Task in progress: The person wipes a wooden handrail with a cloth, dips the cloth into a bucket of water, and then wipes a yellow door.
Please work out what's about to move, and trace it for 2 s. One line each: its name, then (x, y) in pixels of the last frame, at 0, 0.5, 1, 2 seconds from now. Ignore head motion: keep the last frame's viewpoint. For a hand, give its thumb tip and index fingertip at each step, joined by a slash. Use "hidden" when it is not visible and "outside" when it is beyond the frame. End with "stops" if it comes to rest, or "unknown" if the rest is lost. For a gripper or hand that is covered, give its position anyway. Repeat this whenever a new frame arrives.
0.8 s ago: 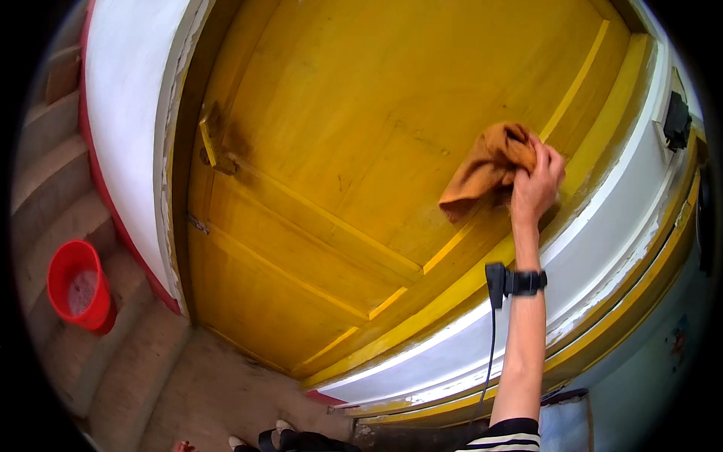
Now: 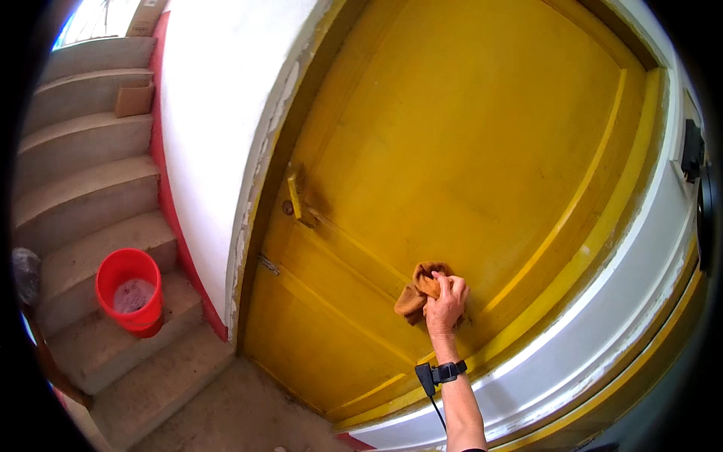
orange cloth: (425, 290) (355, 259) (318, 170) (360, 50)
left hand: outside (194, 443)/(197, 444) (176, 388)/(179, 392) (253, 303)/(259, 303)
right hand: (437, 290)/(436, 279) (383, 248)/(376, 238) (326, 161)/(324, 156) (373, 48)/(381, 33)

